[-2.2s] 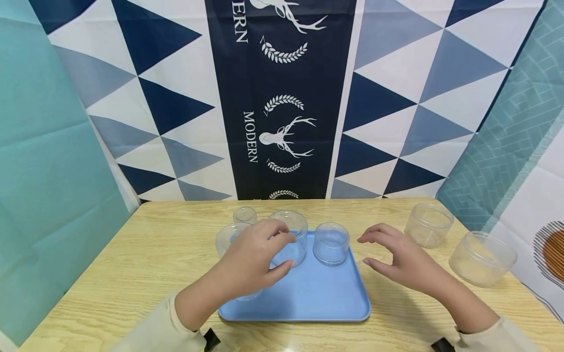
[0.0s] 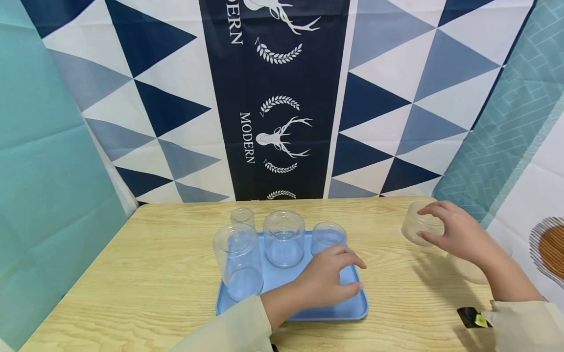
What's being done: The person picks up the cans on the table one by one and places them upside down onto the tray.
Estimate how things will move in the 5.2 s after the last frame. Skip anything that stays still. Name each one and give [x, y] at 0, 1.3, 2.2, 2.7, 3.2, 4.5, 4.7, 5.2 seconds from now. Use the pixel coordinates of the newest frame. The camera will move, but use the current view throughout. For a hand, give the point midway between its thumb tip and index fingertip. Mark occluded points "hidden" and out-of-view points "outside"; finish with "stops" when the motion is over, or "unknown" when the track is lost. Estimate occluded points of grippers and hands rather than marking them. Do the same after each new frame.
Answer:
clear plastic can: [424, 224] [424, 224] [422, 223] [417, 226] [408, 227] [395, 236] [392, 236] [384, 237]
left hand: [372, 276] [392, 263] [390, 248] [392, 246] [390, 241] [383, 233] [379, 232] [371, 232]
right hand: [429, 225] [424, 207] [422, 208] [420, 209] [416, 209] [417, 217] [415, 218] [411, 220]

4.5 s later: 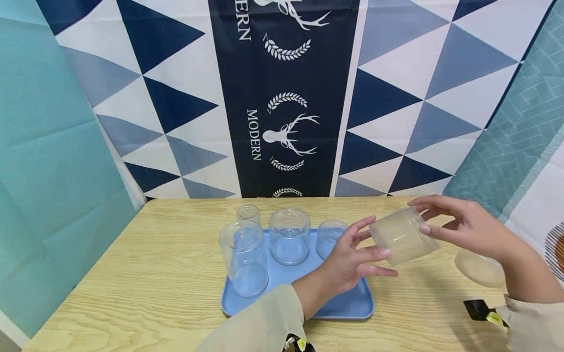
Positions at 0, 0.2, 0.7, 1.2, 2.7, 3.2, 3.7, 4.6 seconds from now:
clear plastic can: [404, 237] [401, 237] [392, 238] [382, 238] [355, 264] [341, 265] [329, 266] [307, 273]
left hand: [391, 234] [387, 232] [378, 233] [368, 233] [347, 251] [342, 255] [337, 262] [329, 268]

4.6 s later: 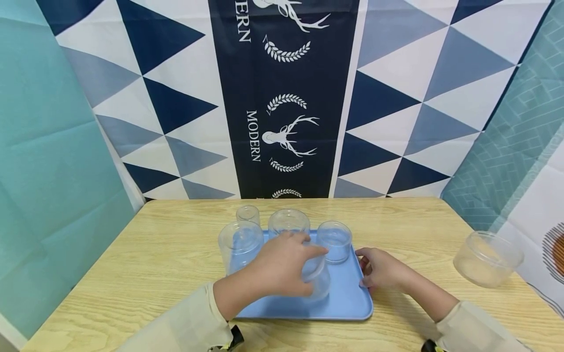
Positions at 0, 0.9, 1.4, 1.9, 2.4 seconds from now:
clear plastic can: [307, 274] [293, 277] stops
left hand: [328, 269] [314, 282] [314, 280] [322, 271] [343, 269]
right hand: [367, 271] [367, 271] [369, 269] [377, 261] [397, 251]

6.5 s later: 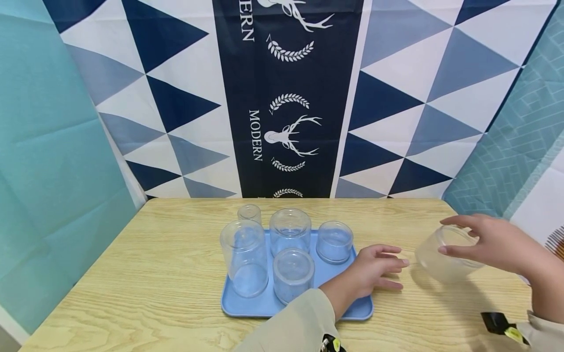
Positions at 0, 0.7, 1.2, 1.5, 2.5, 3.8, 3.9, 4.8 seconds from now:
wide clear plastic can: [449, 255] [427, 253] [415, 257] [412, 255] [413, 288] [372, 280] [367, 280] [349, 277]
left hand: [415, 257] [403, 242] [407, 244] [402, 241] [404, 256] [395, 267] [395, 269] [382, 274]
right hand: [451, 237] [435, 237] [430, 246] [433, 242] [438, 232] [394, 268] [390, 268] [373, 281]

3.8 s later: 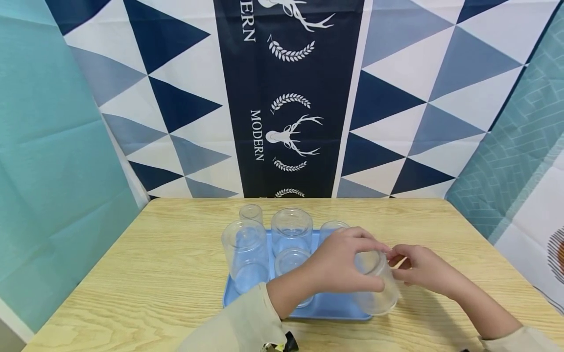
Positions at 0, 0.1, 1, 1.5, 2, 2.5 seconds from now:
wide clear plastic can: [374, 280] [368, 280] [351, 276] [346, 279] stops
left hand: [396, 266] [397, 268] [384, 274] [380, 283] [379, 277] [379, 271]
right hand: [395, 268] [392, 268] [375, 280] [375, 284] [373, 282] [380, 280]

